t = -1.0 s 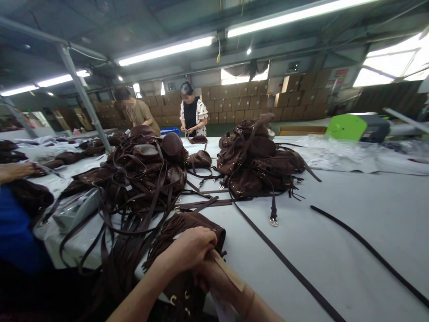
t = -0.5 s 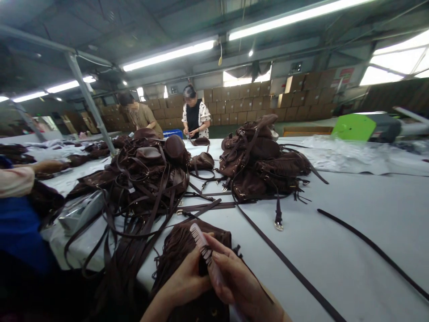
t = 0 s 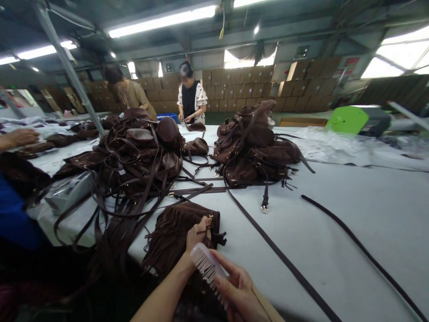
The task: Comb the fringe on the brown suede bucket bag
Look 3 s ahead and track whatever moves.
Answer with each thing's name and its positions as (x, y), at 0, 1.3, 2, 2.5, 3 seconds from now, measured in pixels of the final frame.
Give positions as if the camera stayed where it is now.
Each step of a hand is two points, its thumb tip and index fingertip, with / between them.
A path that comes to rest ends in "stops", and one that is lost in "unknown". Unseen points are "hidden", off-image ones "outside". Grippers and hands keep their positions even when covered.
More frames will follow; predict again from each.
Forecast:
brown suede fringed bucket bag: (184, 250) (190, 255) (168, 247) (163, 248) (152, 240)
pale pink wide-tooth comb: (213, 274) (219, 243) (189, 209) (168, 225) (169, 193)
left hand: (208, 221)/(209, 224) (166, 240)/(170, 235) (154, 201)/(160, 200) (171, 193)/(178, 193) (157, 180)/(154, 156)
right hand: (213, 288)/(202, 263) (220, 243)/(220, 241) (187, 206)/(194, 195) (167, 219)/(169, 219) (165, 191)/(170, 194)

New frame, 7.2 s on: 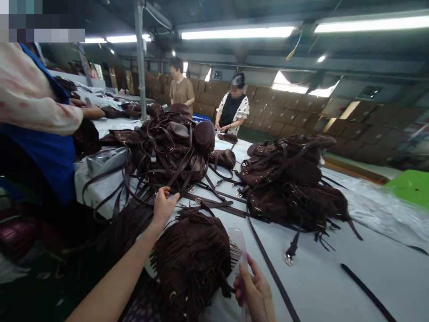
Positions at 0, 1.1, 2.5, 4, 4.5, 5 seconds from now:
brown suede fringed bucket bag: (193, 264) (193, 265) (182, 262) (183, 259) (183, 263) (183, 257)
pale pink wide-tooth comb: (239, 258) (240, 255) (216, 254) (217, 240) (212, 257) (242, 265)
right hand: (241, 257)/(242, 251) (242, 252)/(244, 244) (219, 251)/(215, 240) (218, 231)/(212, 223) (218, 263)/(215, 245) (248, 276)/(245, 271)

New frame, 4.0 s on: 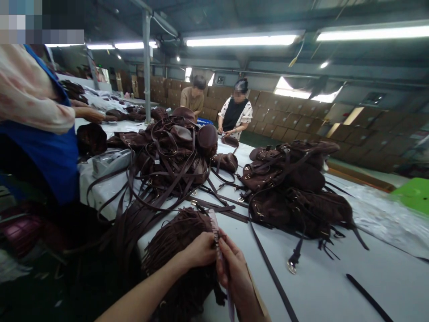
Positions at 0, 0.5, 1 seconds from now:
pale pink wide-tooth comb: (219, 246) (214, 263) (244, 273)
left hand: (223, 253)/(222, 247) (199, 208)/(199, 218) (217, 267)/(203, 256)
right hand: (220, 236)/(214, 228) (220, 270)/(217, 251) (250, 284)/(246, 280)

